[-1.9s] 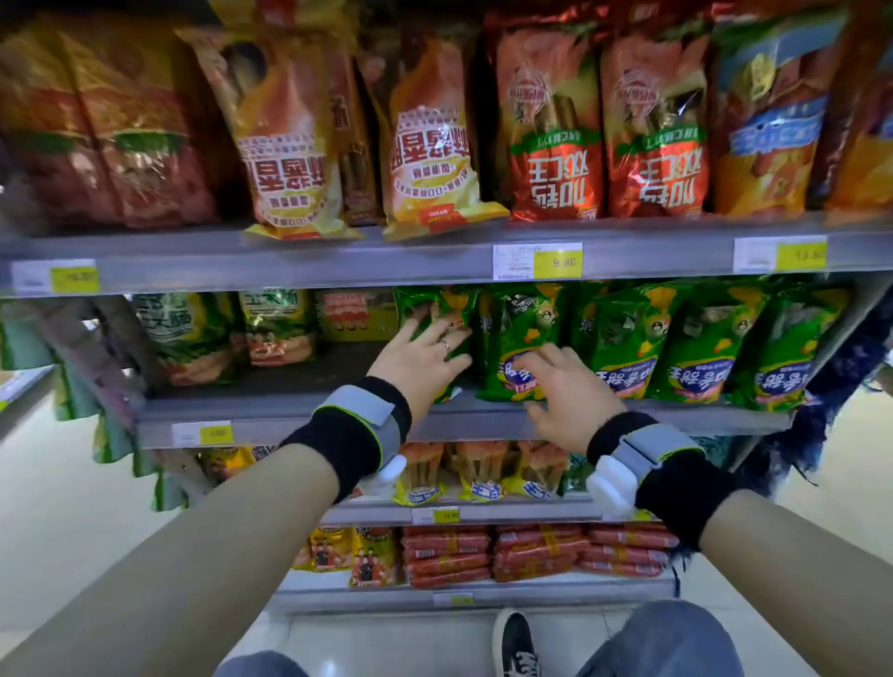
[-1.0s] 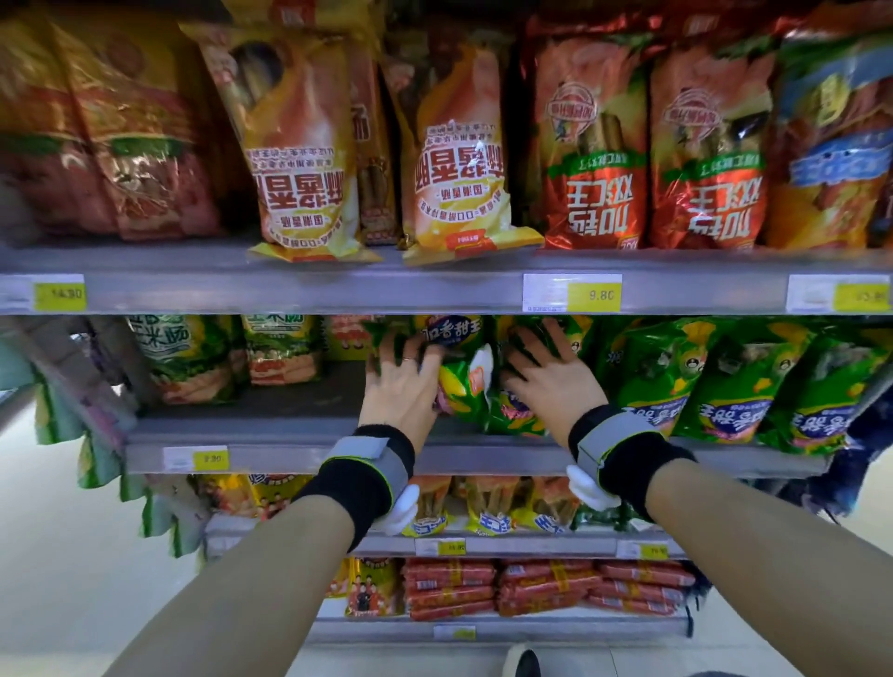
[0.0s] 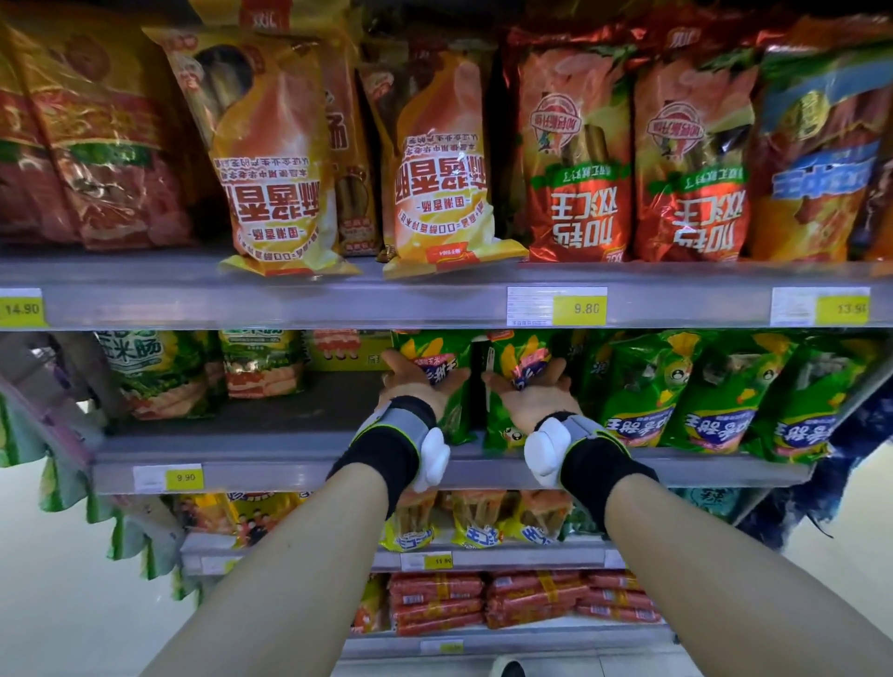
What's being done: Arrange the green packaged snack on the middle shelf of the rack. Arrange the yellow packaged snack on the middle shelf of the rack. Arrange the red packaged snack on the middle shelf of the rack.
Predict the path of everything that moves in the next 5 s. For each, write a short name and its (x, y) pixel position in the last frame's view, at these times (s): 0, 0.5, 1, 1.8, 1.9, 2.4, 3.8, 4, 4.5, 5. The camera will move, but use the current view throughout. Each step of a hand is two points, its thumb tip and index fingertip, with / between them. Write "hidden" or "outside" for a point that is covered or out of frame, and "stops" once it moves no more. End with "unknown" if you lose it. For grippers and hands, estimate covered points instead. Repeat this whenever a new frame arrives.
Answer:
yellow sausage pack: (265, 151) (265, 151) (265, 151) (249, 156) (243, 163) (208, 38) (298, 134) (292, 127) (300, 147) (300, 147)
yellow sausage pack: (440, 161) (440, 161) (440, 161) (425, 174) (430, 166) (368, 84) (423, 163) (431, 164) stops
red sausage pack: (692, 156) (692, 156) (692, 156) (692, 156) (692, 156) (692, 156) (692, 156) (692, 156) (679, 156) (736, 138)
left hand: (467, 368)/(390, 357) (441, 404)/(414, 402) (404, 354)/(415, 340) (267, 218)/(309, 182) (242, 215)/(266, 144) (259, 46)/(165, 55) (396, 165)/(290, 44) (404, 163)/(360, 49) (563, 228)/(641, 166) (605, 158)/(645, 144)
right hand: (486, 371)/(560, 357) (496, 406)/(549, 386) (481, 313)/(472, 297) (441, 198)/(404, 177) (472, 198)/(425, 171) (345, 130)/(425, 91) (429, 192)/(426, 128) (525, 186)/(525, 119) (651, 206)/(735, 165) (732, 187)/(757, 120)

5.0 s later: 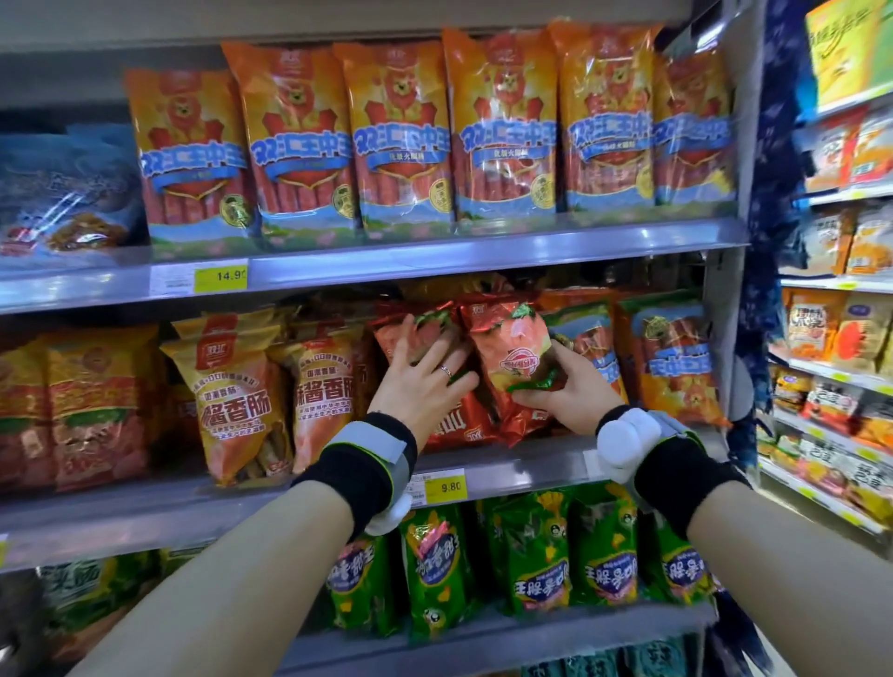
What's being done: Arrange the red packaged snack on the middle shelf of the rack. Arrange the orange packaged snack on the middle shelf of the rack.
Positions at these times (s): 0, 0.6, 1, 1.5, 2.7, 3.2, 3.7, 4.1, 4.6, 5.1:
red sausage pack: (433, 377) (437, 364) (412, 370) (416, 379) stops
red sausage pack: (513, 363) (532, 390) (504, 375) (485, 346) (522, 369) (512, 365) (513, 357) (506, 362) stops
orange and blue sausage pack: (674, 360) (674, 360) (674, 360) (674, 360) (674, 360) (674, 360) (674, 360) (674, 360) (664, 338) (680, 339)
left hand: (435, 385)/(462, 371) (491, 388)/(428, 346) (448, 351)/(364, 365) (471, 378)/(458, 317) (535, 350)/(481, 312) (547, 393)/(515, 324) (543, 395)/(516, 327) (504, 344)/(513, 325) (571, 379)/(585, 367) (582, 399)/(605, 359)
right hand: (515, 394)/(523, 352) (546, 393)/(516, 397) (498, 359)/(465, 364) (487, 358)/(469, 349) (578, 384)/(623, 360) (574, 399)/(620, 369) (571, 380)/(617, 353) (615, 347)/(568, 368) (649, 346)/(679, 356) (654, 367)/(708, 355)

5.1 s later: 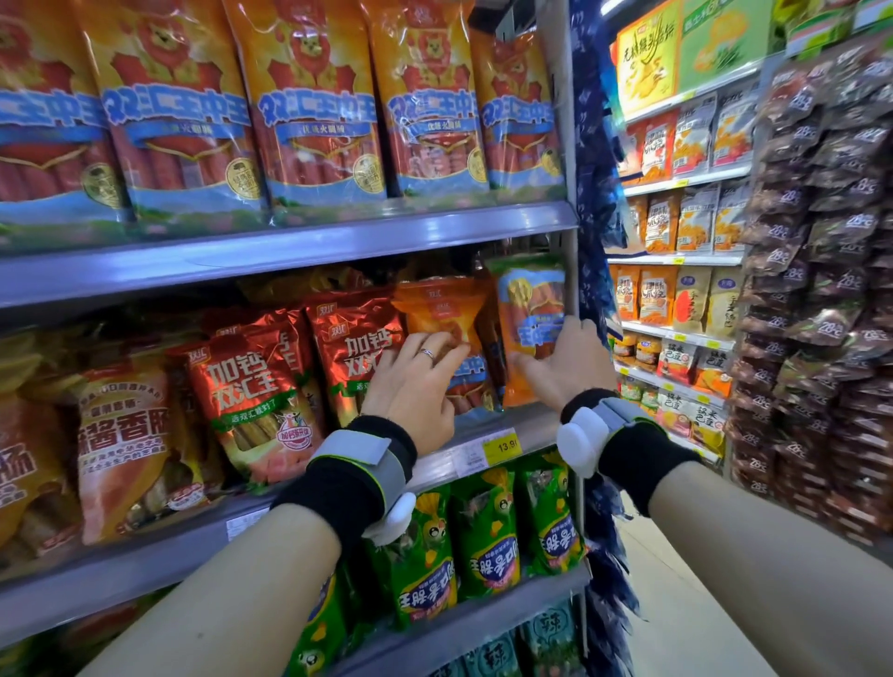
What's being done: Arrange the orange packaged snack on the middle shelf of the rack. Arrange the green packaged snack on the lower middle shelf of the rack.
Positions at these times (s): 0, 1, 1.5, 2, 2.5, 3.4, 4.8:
green corn sausage pack: (417, 561) (417, 561) (417, 561) (417, 561) (417, 561) (417, 561) (396, 554)
green corn sausage pack: (487, 536) (487, 536) (487, 536) (487, 536) (487, 536) (487, 536) (479, 517)
green corn sausage pack: (554, 514) (554, 514) (554, 514) (554, 514) (549, 496) (528, 523) (544, 494)
orange and blue sausage pack: (533, 321) (511, 328) (519, 330) stops
left hand: (440, 395)/(460, 350) (467, 403)/(476, 345) (454, 409)/(471, 366) (484, 528)/(503, 518) (472, 586)/(501, 545) (467, 578)/(490, 535) (416, 576)/(445, 538)
right hand: (506, 353)/(554, 335) (507, 370)/(505, 317) (518, 381)/(518, 322) (574, 501)/(577, 487) (536, 532)/(567, 519) (544, 515)/(530, 521) (462, 552)/(512, 510)

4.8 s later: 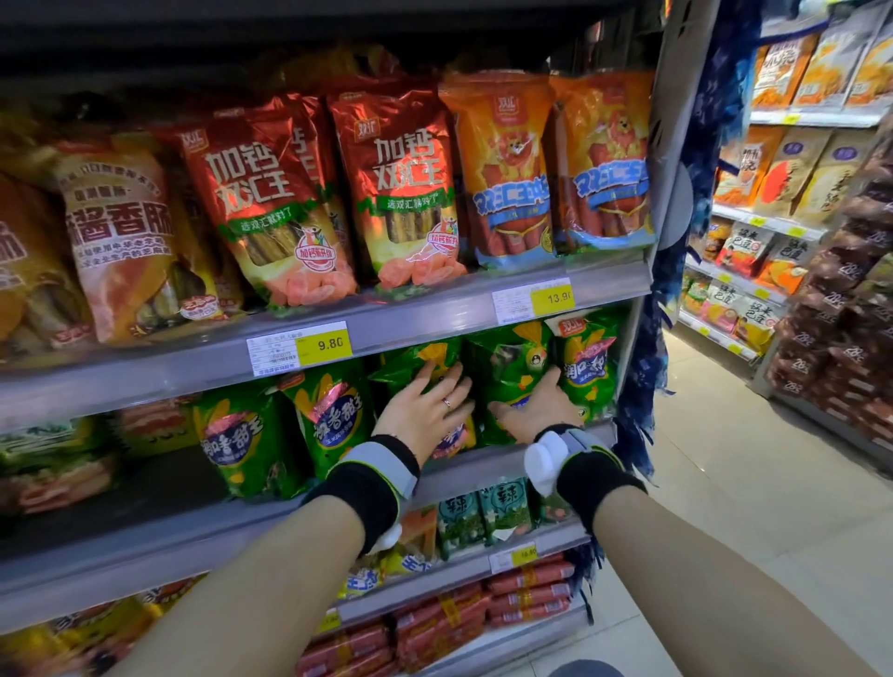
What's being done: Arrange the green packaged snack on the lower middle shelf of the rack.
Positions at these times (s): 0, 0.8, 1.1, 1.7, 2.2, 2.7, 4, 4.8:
green corn sausage pack: (244, 441) (244, 441) (244, 441) (244, 441) (244, 441) (244, 441) (233, 432) (156, 478)
green corn sausage pack: (332, 416) (332, 416) (332, 416) (332, 416) (332, 416) (332, 416) (339, 414) (295, 451)
green corn sausage pack: (426, 395) (473, 478) (451, 426) (424, 393) (425, 396) (431, 398) (441, 395) (441, 395)
green corn sausage pack: (511, 377) (502, 516) (528, 458) (509, 380) stops
left hand: (443, 422)/(475, 391) (422, 453)/(446, 411) (465, 456)/(425, 401) (465, 396)/(389, 397) (463, 409)/(398, 388) (428, 424)/(447, 351) (275, 454)/(297, 429) (202, 453)/(116, 449)
right hand: (490, 406)/(547, 375) (512, 445)/(533, 390) (529, 432)/(523, 435) (523, 385)/(486, 389) (519, 385)/(519, 403) (490, 424)/(483, 336) (328, 448)/(373, 412) (291, 474)/(318, 454)

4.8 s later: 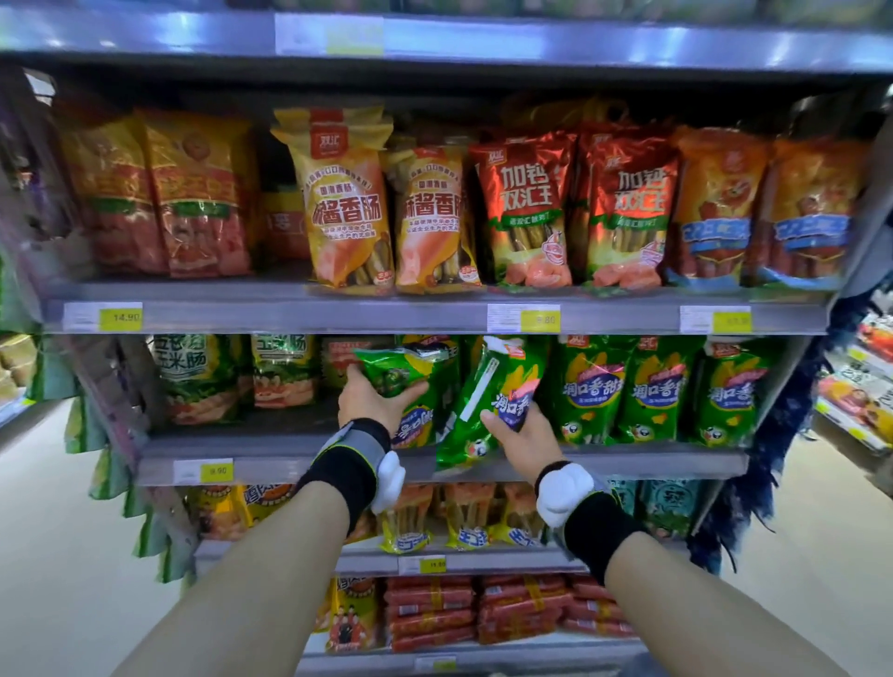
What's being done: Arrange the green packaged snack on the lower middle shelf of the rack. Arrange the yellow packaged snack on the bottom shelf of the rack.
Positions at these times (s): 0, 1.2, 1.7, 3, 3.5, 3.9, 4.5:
green corn sausage pack: (398, 391) (426, 387) (412, 385) (400, 408) (380, 409) (415, 371) (439, 383)
green corn sausage pack: (491, 398) (501, 389) (505, 390) (510, 394) (505, 392) (476, 399) (506, 383)
left hand: (426, 382)/(358, 367) (448, 435)/(438, 351) (425, 404)/(418, 364) (387, 424)/(396, 364) (380, 431)/(410, 374) (437, 369)/(383, 349) (469, 378)/(396, 360)
right hand: (484, 415)/(497, 407) (488, 425)/(507, 350) (500, 417)/(500, 359) (521, 416)/(510, 357) (511, 409)/(479, 390) (499, 413)/(497, 374) (472, 381)/(540, 369)

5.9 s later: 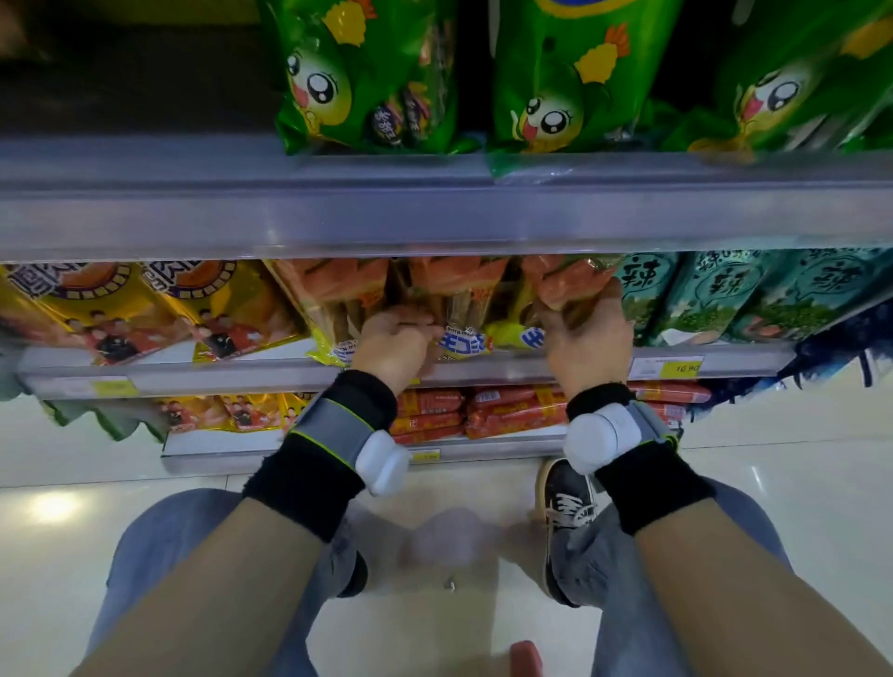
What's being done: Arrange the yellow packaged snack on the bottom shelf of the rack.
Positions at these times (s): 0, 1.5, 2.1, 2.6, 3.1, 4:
yellow sausage pack with blue lettering: (458, 304) (458, 304) (458, 304) (458, 304) (447, 300) (424, 325)
yellow sausage pack with blue lettering: (332, 304) (332, 304) (332, 304) (332, 304) (324, 296) (276, 300)
left hand: (430, 329)/(436, 324) (423, 318)/(440, 327) (397, 315)/(411, 322) (401, 313)/(419, 317) (297, 284)/(392, 277) (317, 274)/(333, 295)
right hand: (546, 305)/(586, 291) (534, 317)/(515, 349) (571, 291)/(585, 300) (569, 296)/(571, 265) (442, 310)/(490, 296) (434, 317)/(434, 310)

